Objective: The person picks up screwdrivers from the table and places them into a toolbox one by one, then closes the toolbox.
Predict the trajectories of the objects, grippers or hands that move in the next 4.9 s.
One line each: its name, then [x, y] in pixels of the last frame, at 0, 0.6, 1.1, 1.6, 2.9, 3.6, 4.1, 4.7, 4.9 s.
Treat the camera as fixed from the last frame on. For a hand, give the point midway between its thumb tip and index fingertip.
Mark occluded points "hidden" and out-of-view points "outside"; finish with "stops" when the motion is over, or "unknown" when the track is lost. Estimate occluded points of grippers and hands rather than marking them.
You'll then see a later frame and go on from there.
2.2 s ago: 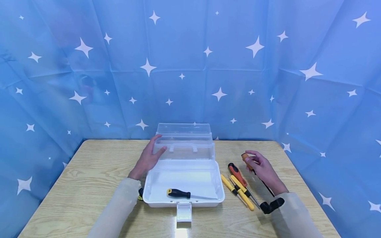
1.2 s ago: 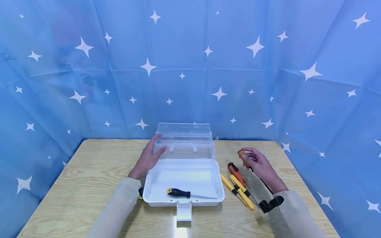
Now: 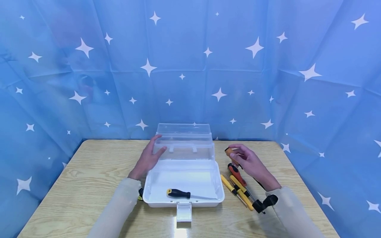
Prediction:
orange-handled screwdriver: [235, 159] [230, 159] [224, 160] [212, 161] [181, 171] [174, 179] [173, 183] [174, 188] [175, 189]
right hand: [234, 151] [229, 152] [222, 153] [209, 156] [176, 169] [170, 178] [169, 181] [170, 186] [170, 187]

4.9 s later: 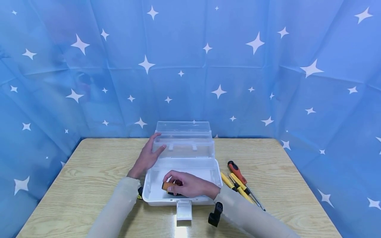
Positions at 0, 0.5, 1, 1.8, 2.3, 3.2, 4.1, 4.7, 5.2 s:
orange-handled screwdriver: [174, 188] [175, 189] [175, 190] [176, 192] [176, 193] [175, 195] [175, 195] [175, 196] [179, 197]
right hand: [170, 186] [172, 188] [173, 189] [173, 191] [174, 193] stops

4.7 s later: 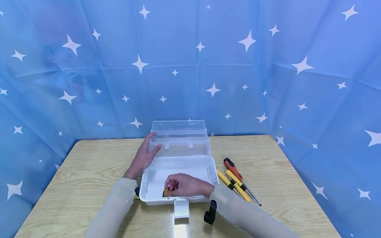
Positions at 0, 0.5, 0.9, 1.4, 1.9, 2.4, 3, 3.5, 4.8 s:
right hand: [172, 194] [172, 192] [173, 190] [175, 188] [181, 183] [191, 177] [200, 170] [209, 166] [232, 156]

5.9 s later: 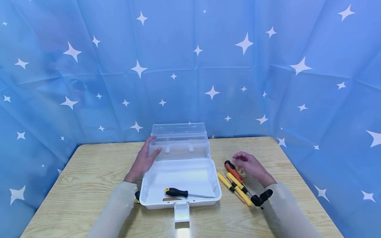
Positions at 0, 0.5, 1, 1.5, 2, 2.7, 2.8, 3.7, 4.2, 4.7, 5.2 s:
red and black screwdriver: [238, 177] [238, 177] [236, 175] [236, 175] [237, 176] [241, 173] [241, 173] [241, 171] stops
yellow screwdriver with black collar: [239, 184] [239, 184] [239, 184] [239, 184] [239, 184] [239, 184] [239, 184] [240, 183] [242, 179] [243, 172] [242, 172]

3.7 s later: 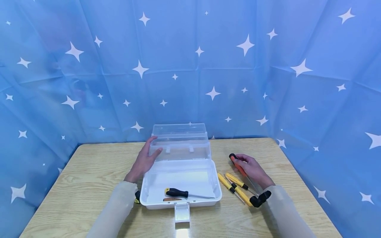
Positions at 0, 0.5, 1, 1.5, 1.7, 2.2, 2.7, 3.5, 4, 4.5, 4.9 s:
red and black screwdriver: [242, 171] [242, 168] [243, 168] [243, 168] [243, 167] [241, 165] [237, 163] [232, 161] [226, 161] [218, 163] [212, 163]
yellow screwdriver with black collar: [240, 183] [242, 180] [243, 173] stops
right hand: [239, 158] [238, 157] [239, 156] [239, 156] [239, 155] [237, 152] [234, 151] [228, 151] [222, 152] [215, 154] [208, 157]

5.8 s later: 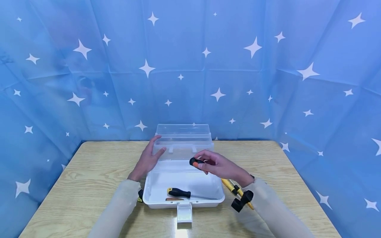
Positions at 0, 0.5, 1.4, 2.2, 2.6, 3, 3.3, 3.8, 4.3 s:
red and black screwdriver: [205, 168] [199, 170] [183, 178] [178, 185] [177, 186] [177, 186] [177, 187] [178, 189] [179, 191]
right hand: [201, 163] [194, 166] [178, 175] [171, 183] [171, 183] [170, 184] [170, 185] [171, 188] [172, 191]

